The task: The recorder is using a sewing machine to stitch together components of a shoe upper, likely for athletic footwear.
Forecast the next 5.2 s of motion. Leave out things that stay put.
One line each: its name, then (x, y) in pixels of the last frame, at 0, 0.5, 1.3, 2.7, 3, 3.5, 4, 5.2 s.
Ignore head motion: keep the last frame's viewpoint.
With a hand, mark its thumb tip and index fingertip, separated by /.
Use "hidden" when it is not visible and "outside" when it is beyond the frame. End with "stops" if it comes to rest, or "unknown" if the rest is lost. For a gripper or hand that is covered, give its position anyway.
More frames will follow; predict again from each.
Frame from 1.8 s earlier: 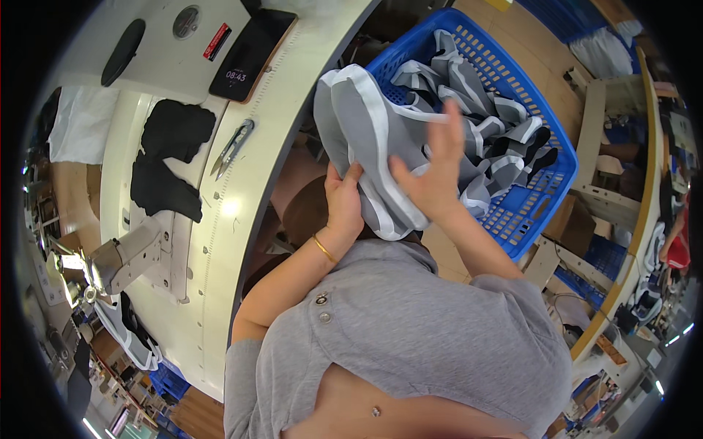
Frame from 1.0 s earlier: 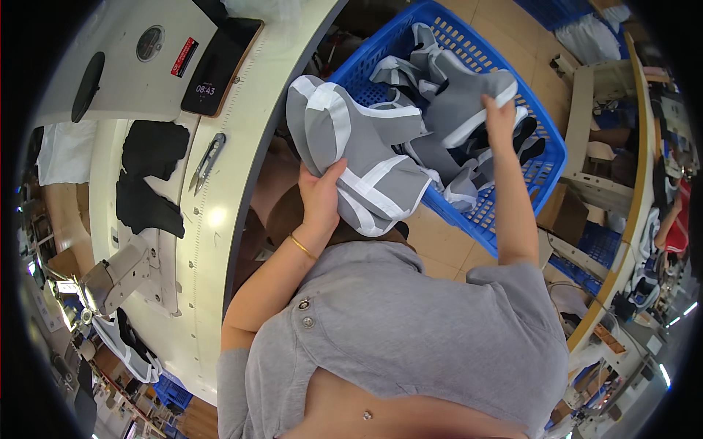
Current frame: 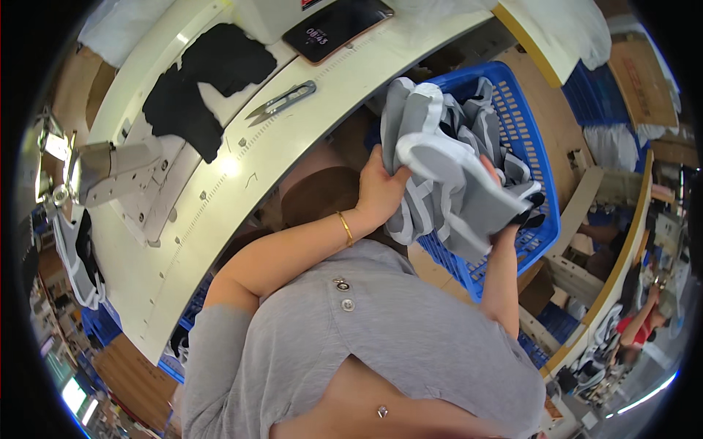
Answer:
stack of gray and white shoe uppers: (409, 148) (404, 156) (391, 159) (131, 332) (63, 311) (86, 253) (82, 265) (81, 262)
gray shoe upper with white trim: (464, 192) (446, 192) (443, 191) hidden hidden hidden hidden hidden
gray shoe upper with white trim and black lining: hidden hidden (442, 196) (164, 306) (61, 264) (103, 231) (101, 245) (137, 251)
left hand: (408, 166)/(395, 153) (405, 169)/(396, 152) (396, 168)/(379, 146) (138, 312)/(122, 292) (42, 292)/(41, 274) (90, 245)/(73, 240) (81, 245)/(66, 241) (142, 240)/(133, 231)
right hand: (489, 188)/(478, 154) (450, 200)/(450, 178) (450, 201)/(461, 191) (136, 296)/(124, 263) (40, 276)/(43, 241) (90, 227)/(83, 204) (95, 226)/(77, 203) (160, 280)/(138, 235)

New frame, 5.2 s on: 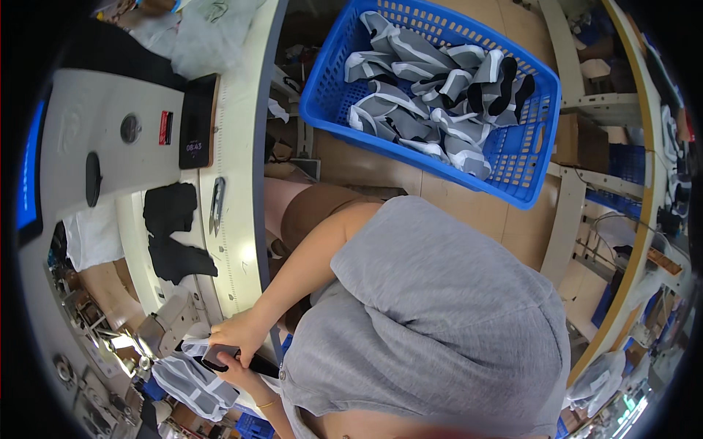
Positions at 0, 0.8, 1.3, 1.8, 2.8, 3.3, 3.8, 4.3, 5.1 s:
gray shoe upper with white trim and black lining: (223, 357) (251, 362) (247, 367) (236, 353) (235, 360) (229, 363) (220, 364) (235, 363) (230, 365)
metal thread snips: (216, 204) (216, 204) (216, 204) (218, 203) (154, 204) (138, 209) (186, 377) (184, 344) (183, 351)
black fabric piece: (170, 207) (170, 207) (170, 207) (170, 207) (170, 207) (163, 225) (239, 389) (226, 352) (224, 355)
left hand: (224, 347)/(215, 345) (220, 363)/(222, 355) (209, 364)/(201, 362) (197, 354)/(211, 357) (195, 357)/(210, 359) (191, 357)/(205, 356) (187, 356)/(197, 351) (194, 358)/(198, 348) (196, 361)/(197, 351)
right hand: (248, 366)/(215, 346) (228, 341)/(224, 345) (224, 342)/(227, 342) (224, 197)/(214, 192) (165, 197)/(151, 194) (146, 219)/(144, 204) (204, 380)/(198, 371) (199, 353)/(197, 338) (196, 357)/(195, 346)

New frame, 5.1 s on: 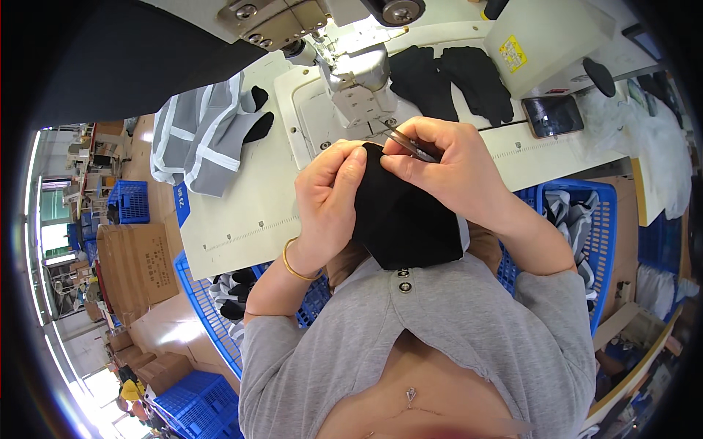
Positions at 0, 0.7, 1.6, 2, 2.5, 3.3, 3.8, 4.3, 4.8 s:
gray shoe upper with white trim and black lining: (404, 219) (408, 221) (392, 212) (393, 203) (355, 186) (338, 169) (331, 166) (345, 171) (345, 173)
metal thread snips: (409, 143) (410, 141) (432, 155) (444, 132) (393, 119) (377, 86) (372, 93) (377, 99) (379, 123)
black fabric piece: (395, 200) (397, 201) (370, 186) (368, 177) (328, 133) (314, 109) (314, 105) (312, 84) (311, 85)
left hand: (361, 154)/(375, 153) (366, 157)/(374, 152) (339, 141)/(349, 139) (339, 133)/(350, 131) (324, 85)/(326, 82) (315, 68)/(314, 55) (304, 73)/(300, 58) (328, 127)/(337, 94) (329, 126)/(341, 99)
right hand: (389, 161)/(394, 153) (388, 162)/(395, 154) (399, 163)/(401, 160) (395, 159)/(390, 141) (374, 136)/(371, 133) (356, 111)/(357, 116) (354, 111)/(353, 113) (359, 116)/(356, 114) (375, 139)/(365, 128)

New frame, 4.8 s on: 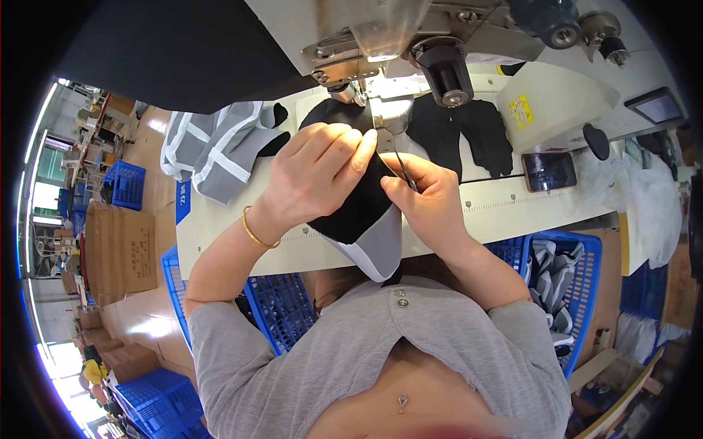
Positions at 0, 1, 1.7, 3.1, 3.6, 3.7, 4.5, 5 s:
gray shoe upper with white trim and black lining: (357, 206) (344, 198) (359, 181) (311, 215) (340, 228) (342, 225) (351, 231) (359, 224)
metal thread snips: (404, 172) (396, 176) (413, 146) (391, 203) (386, 194) (381, 195) (459, 138) (463, 132)
black fabric piece: (338, 119) (320, 115) (318, 106) (335, 171) (372, 202) (376, 219) (377, 222) (387, 216)
left hand: (350, 160)/(366, 139) (348, 163)/(360, 144) (345, 150)/(359, 121) (309, 189)/(323, 166) (338, 203)/(351, 193) (344, 206)/(360, 194) (346, 199)/(346, 199) (358, 193)/(355, 193)
right hand: (389, 179)/(380, 167) (377, 179)/(369, 162) (396, 154)/(381, 142) (379, 202)/(366, 170) (375, 199)/(374, 166) (371, 202)/(371, 178) (445, 145)/(449, 135) (452, 141)/(461, 132)

